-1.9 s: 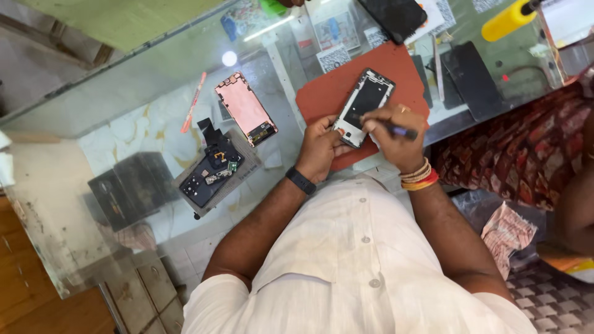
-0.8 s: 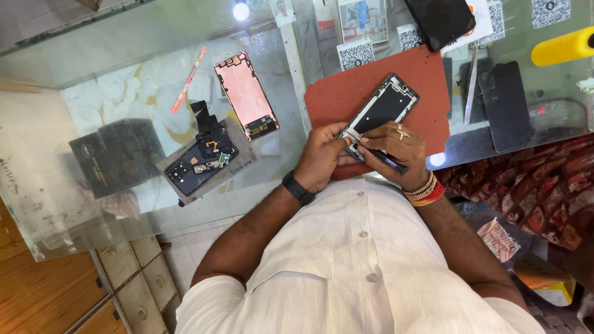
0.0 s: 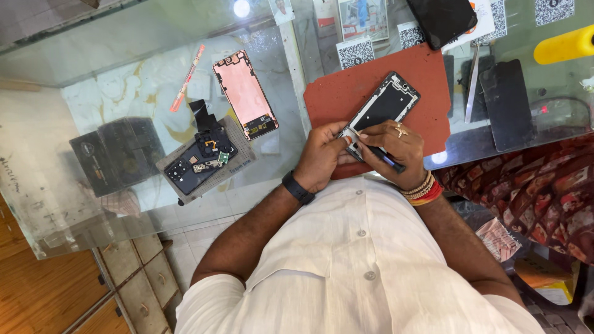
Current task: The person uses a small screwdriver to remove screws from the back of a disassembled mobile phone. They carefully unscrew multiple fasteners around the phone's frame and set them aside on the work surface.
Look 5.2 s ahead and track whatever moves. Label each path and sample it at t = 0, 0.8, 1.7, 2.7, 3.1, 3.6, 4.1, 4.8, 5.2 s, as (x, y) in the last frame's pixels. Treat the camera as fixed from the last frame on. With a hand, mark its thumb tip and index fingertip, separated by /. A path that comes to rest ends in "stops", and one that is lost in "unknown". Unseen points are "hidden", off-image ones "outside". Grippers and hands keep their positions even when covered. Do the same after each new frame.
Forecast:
black and silver phone frame: (378, 115) (380, 117) (382, 117) (384, 114) (386, 113) stops
small dark blue screwdriver: (381, 155) (385, 157) (390, 152) (393, 152) (395, 150) (394, 146) (397, 143) stops
right hand: (360, 145)/(364, 140) (364, 149)/(368, 142) (370, 140)/(376, 137) (369, 141)/(375, 138) (370, 138)/(377, 135) (372, 133)/(380, 130) (377, 130)/(385, 128) stops

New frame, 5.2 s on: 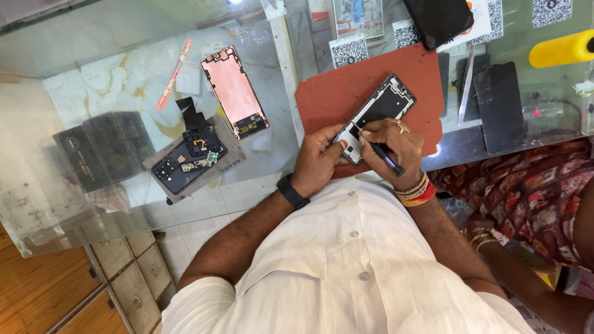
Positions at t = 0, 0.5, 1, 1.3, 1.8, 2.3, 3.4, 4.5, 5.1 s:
small dark blue screwdriver: (381, 153) (386, 150) (384, 157) (388, 153) (386, 158) (391, 156) (393, 157) (385, 159) (388, 159)

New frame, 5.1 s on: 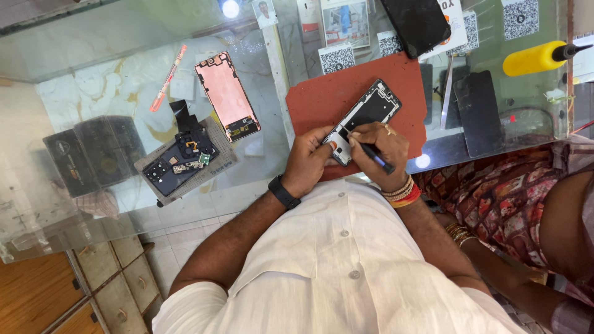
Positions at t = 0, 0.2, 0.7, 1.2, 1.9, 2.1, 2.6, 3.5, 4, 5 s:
small dark blue screwdriver: (370, 153) (368, 157) (366, 161) (367, 158) (365, 160) (366, 156) (367, 162) (365, 160) (359, 167) (357, 161)
right hand: (352, 138)/(359, 136) (346, 145)/(353, 143) (345, 147)/(352, 146) (348, 144)/(355, 143) (344, 148)/(351, 147) (348, 143)/(355, 142) (345, 149)/(352, 149) (346, 145)/(353, 144) (341, 155)/(347, 154) (341, 152)/(345, 147)

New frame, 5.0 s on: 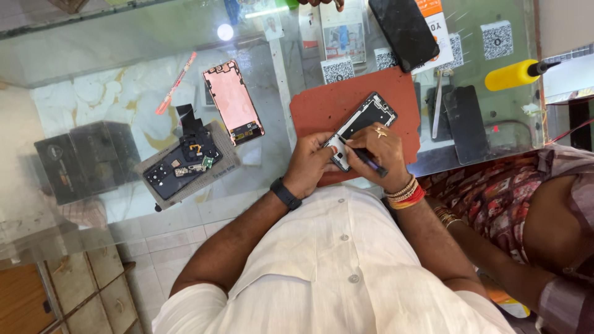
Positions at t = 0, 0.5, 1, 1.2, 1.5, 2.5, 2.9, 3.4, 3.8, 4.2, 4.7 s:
black and silver phone frame: (359, 130) (359, 129) (362, 130) (365, 132) (366, 135) (369, 132) stops
small dark blue screwdriver: (364, 159) (372, 149) (379, 147) (385, 150) (383, 150) (386, 147) stops
left hand: (336, 147)/(346, 141) (339, 137)/(344, 139) (341, 140)/(346, 139) (347, 138)/(345, 144) (348, 143)/(353, 138) (351, 140)/(357, 136) stops
right hand: (349, 150)/(353, 144) (353, 139)/(359, 136) (360, 135)/(365, 131) (364, 140)/(369, 137) (363, 141)/(368, 136) (365, 138)/(373, 135) (367, 137)/(373, 132) stops

